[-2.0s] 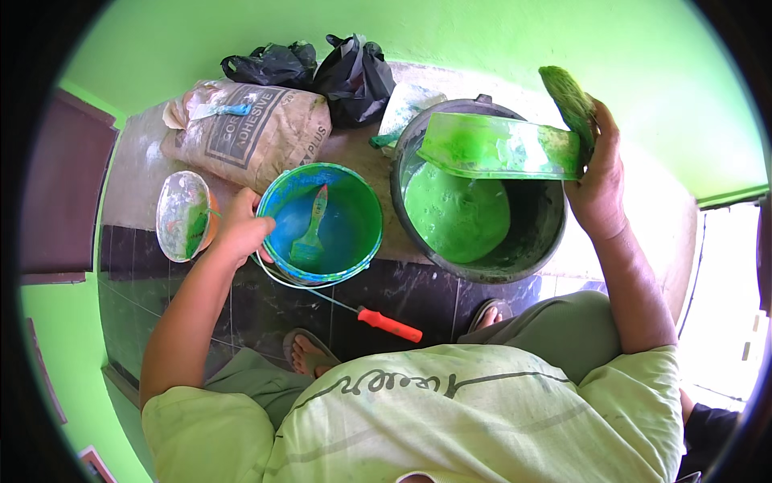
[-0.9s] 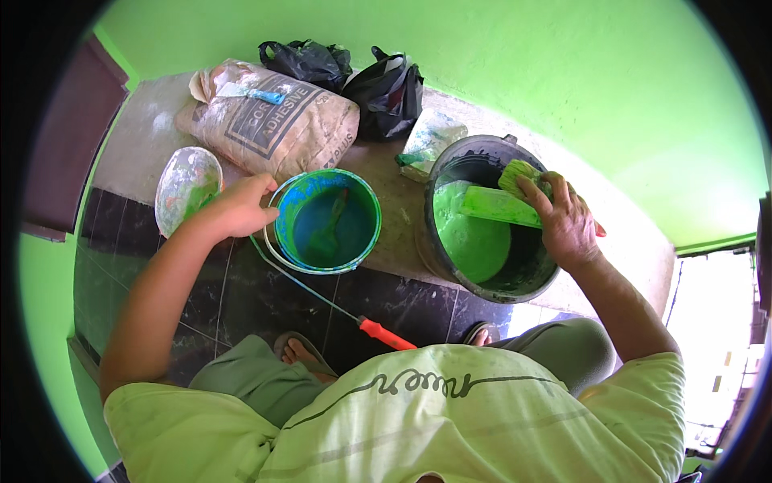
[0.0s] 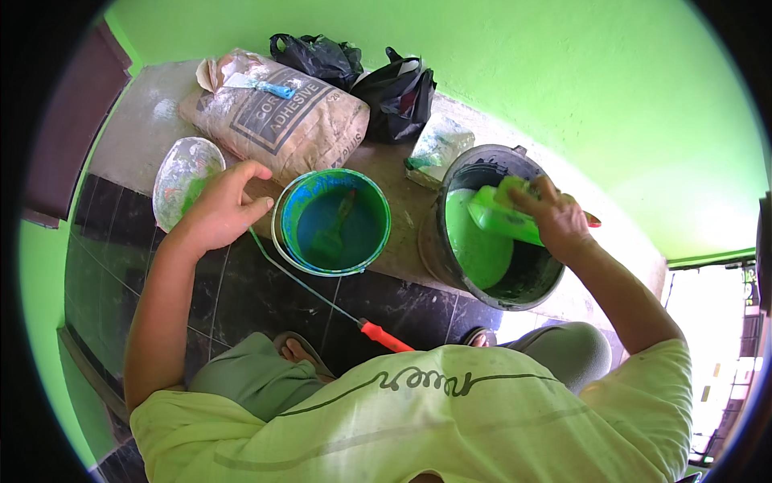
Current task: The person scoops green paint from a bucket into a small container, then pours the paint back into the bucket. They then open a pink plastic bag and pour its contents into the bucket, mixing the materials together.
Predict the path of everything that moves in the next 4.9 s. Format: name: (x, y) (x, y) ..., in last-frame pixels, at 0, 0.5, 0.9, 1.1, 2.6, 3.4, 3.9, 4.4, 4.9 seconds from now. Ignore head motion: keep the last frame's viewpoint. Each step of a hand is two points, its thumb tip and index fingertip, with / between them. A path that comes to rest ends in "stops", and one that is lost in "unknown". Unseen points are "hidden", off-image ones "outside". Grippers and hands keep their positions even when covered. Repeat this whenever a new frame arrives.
green rectangular plastic container: (503, 219) (515, 235) (533, 242) (523, 224) (539, 226) (529, 238) (535, 241) (519, 205) (201, 263)
wide paintbrush with light green bristles: (521, 197) (527, 210) (538, 207) (537, 188) (541, 196) (540, 204) (541, 205) (535, 164) (281, 180)
left hand: (264, 204)/(265, 177) (280, 189)/(283, 164) (295, 191)/(298, 164) (299, 188)/(301, 162) (247, 162)/(247, 142) (159, 211)/(155, 192) (169, 220)/(163, 202) (184, 214)/(192, 204) (204, 238)/(207, 219)
right hand: (540, 218)/(519, 195) (537, 226)/(528, 212) (557, 214)/(543, 208) (559, 208)/(547, 199) (556, 199)/(550, 195) (566, 210)/(551, 200) (574, 208)/(553, 198) (561, 196)/(535, 164) (285, 218)/(292, 191)

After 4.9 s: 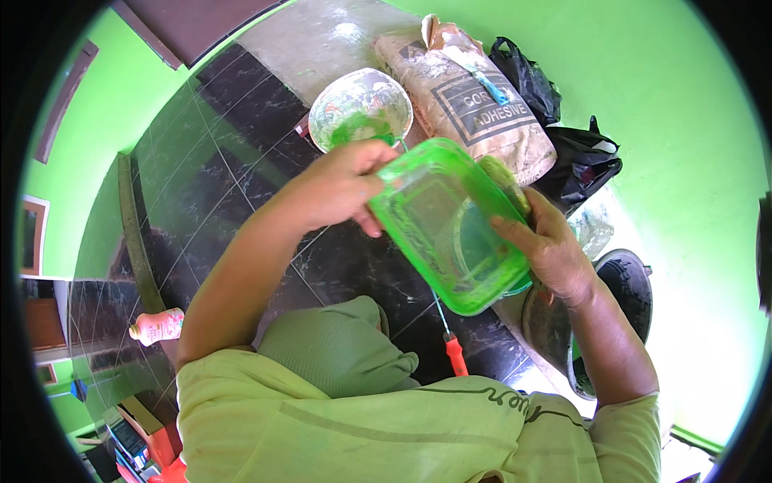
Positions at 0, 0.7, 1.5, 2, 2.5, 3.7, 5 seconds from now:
green rectangular plastic container: (454, 226) (337, 244) (320, 225) (320, 225) (320, 225) (394, 215) (446, 226)
paint bucket with blue-green interior and white handle: (495, 248) (491, 243) (489, 243) (478, 250) (481, 243) (525, 234) (554, 223)
wide paintbrush with light green bristles: (507, 187) (537, 240) (546, 222) (554, 230) (562, 222) (612, 194) (635, 160)
left hand: (404, 185)/(404, 168) (305, 225)/(309, 218) (484, 233)/(491, 232) (504, 214)/(514, 233) (475, 210)/(471, 200) (379, 217)/(373, 170) (428, 237)/(418, 171)
right hand: (500, 225)/(502, 200) (532, 263)/(548, 250) (548, 242)/(564, 232) (536, 251)/(542, 237) (543, 248)/(539, 233) (592, 229)/(588, 222) (635, 197)/(629, 159)

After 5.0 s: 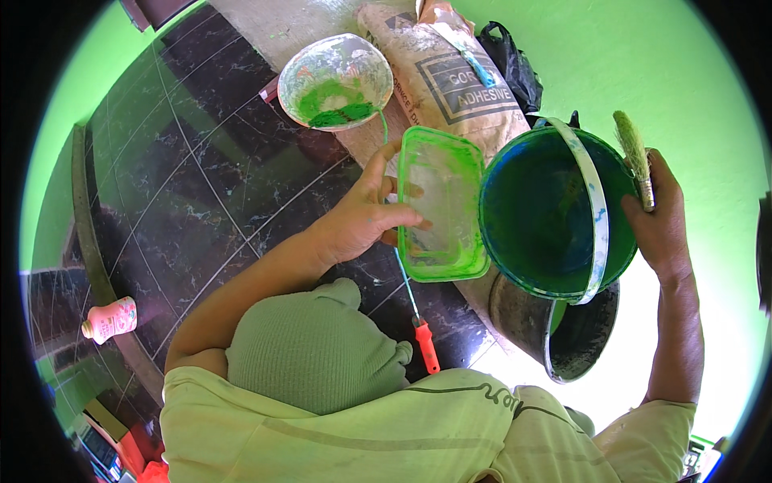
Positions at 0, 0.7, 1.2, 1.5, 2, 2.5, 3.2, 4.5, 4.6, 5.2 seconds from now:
green rectangular plastic container: (442, 205) (456, 214) (459, 219) (458, 221) (459, 226) (459, 229) (456, 231) (454, 244) (454, 244) (448, 237)
paint bucket with blue-green interior and white handle: (558, 213) (570, 218) (573, 222) (572, 222) (572, 222) (572, 223) (572, 223) (573, 236) (574, 236) (568, 232)
wide paintbrush with light green bristles: (636, 163) (635, 167) (635, 168) (632, 168) (629, 169) (627, 169) (626, 172) (629, 183) (629, 183) (620, 179)
left hand: (417, 215)/(404, 142) (430, 233)/(422, 154) (430, 235)/(428, 159) (430, 236)/(430, 162) (427, 242)/(432, 166) (430, 243)/(438, 172) (425, 245)/(441, 171) (422, 255)/(445, 183) (423, 255)/(445, 183) (419, 248)/(442, 179)
right hand: (632, 197)/(629, 161) (643, 200)/(637, 157) (642, 196)/(640, 165) (640, 193)/(640, 164) (637, 193)/(639, 162) (635, 193)/(639, 162) (636, 194)/(639, 164) (639, 206)/(644, 175) (639, 206)/(644, 176) (632, 201)/(638, 171)

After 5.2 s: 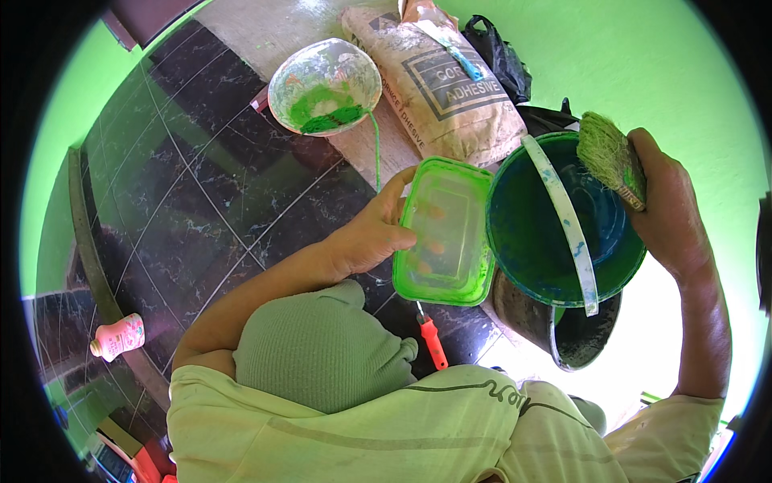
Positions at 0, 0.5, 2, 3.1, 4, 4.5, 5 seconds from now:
green rectangular plastic container: (444, 232) (440, 231) (282, 206) (284, 212) (286, 217) (294, 213) (299, 214)
paint bucket with blue-green interior and white handle: (564, 219) (565, 217) (543, 216) (473, 260) (478, 235) stops
wide paintbrush with light green bristles: (613, 162) (621, 156) (622, 171) (510, 199) (566, 112) (343, 199) (329, 198)
left hand: (417, 245)/(435, 174) (414, 243)/(430, 172) (260, 237)/(251, 182) (266, 238)/(257, 190) (269, 240)/(260, 193) (272, 239)/(265, 191) (277, 239)/(271, 191)
right hand: (627, 183)/(631, 152) (630, 183)/(629, 156) (605, 201)/(607, 184) (516, 232)/(498, 201) (548, 143)/(543, 130) (345, 217)/(357, 205) (331, 219)/(335, 204)

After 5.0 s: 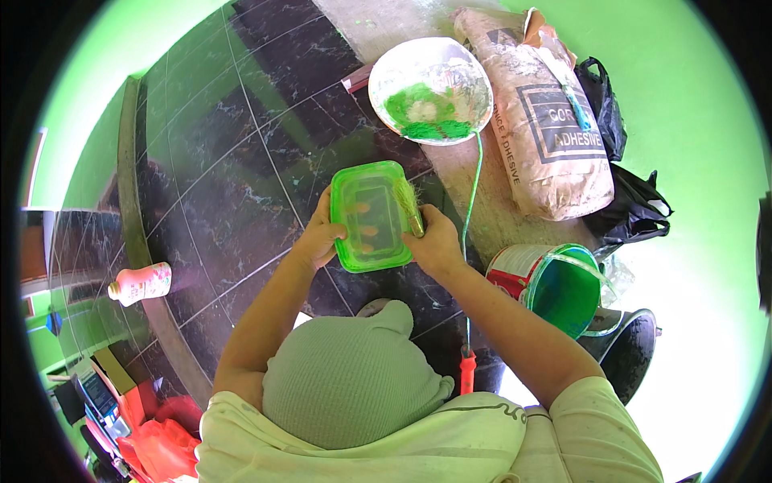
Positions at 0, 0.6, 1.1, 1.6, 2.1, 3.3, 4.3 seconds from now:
green rectangular plastic container: (373, 216) (367, 219) (365, 222) (359, 225) (368, 228) stops
paint bucket with blue-green interior and white handle: (546, 287) (546, 287) (546, 287) (546, 287) (546, 287) (553, 277) (661, 377)
wide paintbrush with light green bristles: (410, 209) (398, 212) (393, 213) (386, 218) (587, 260) (662, 399) (659, 388)
left hand: (346, 238)/(348, 183) (342, 232)/(337, 185) (340, 233)/(337, 193) (335, 230)/(326, 201) (423, 240)/(411, 230) (526, 249)/(528, 238) (690, 354)/(700, 342)
right hand: (407, 232)/(414, 217) (404, 233)/(407, 220) (399, 235)/(402, 222) (392, 235)/(399, 227) (570, 285)/(576, 253) (651, 404)/(653, 394) (646, 400)/(643, 382)

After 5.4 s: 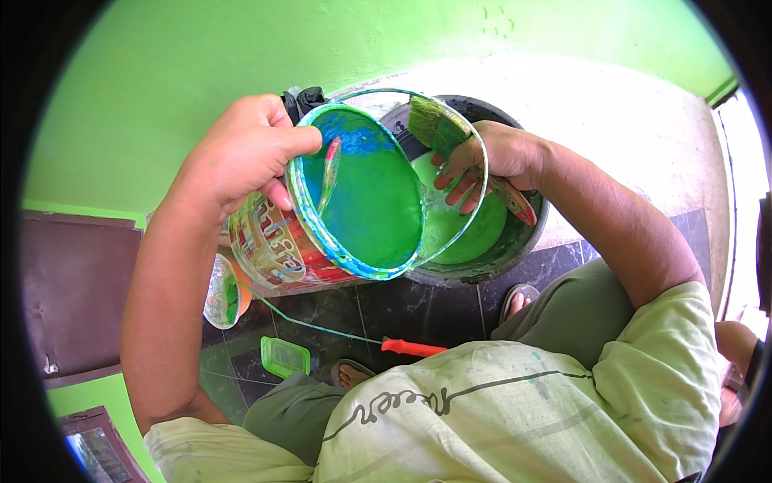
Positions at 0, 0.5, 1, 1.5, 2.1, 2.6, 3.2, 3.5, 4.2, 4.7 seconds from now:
paint bucket with blue-green interior and white handle: (338, 197) (339, 195) (343, 192) (330, 203) (324, 206) (334, 200) (329, 204) (311, 216) (308, 221) (298, 231)
wide paintbrush with light green bristles: (454, 139) (453, 137) (455, 135) (439, 150) (432, 145) (359, 232) (358, 227) (354, 205) (481, 110) (528, 75)
green-coated paintbrush with red handle tip: (328, 181) (328, 181) (328, 181) (328, 181) (328, 181) (340, 201) (353, 224) (358, 233) (417, 174) (476, 138)
left hand: (317, 137)/(290, 141) (338, 128)/(305, 132) (344, 125)/(312, 127) (291, 155)/(267, 155) (289, 155)/(265, 160) (324, 142)/(299, 141) (304, 153)/(279, 151) (256, 185)/(238, 181) (264, 182)/(244, 182) (237, 223)/(223, 218)
right hand: (448, 178)/(441, 168) (450, 174)/(441, 168) (446, 168)/(440, 167) (463, 173)/(462, 153) (448, 168)/(450, 147) (380, 206)/(363, 187) (376, 207)/(360, 193) (380, 204)/(365, 179) (500, 130)/(480, 93) (543, 103)/(527, 60)

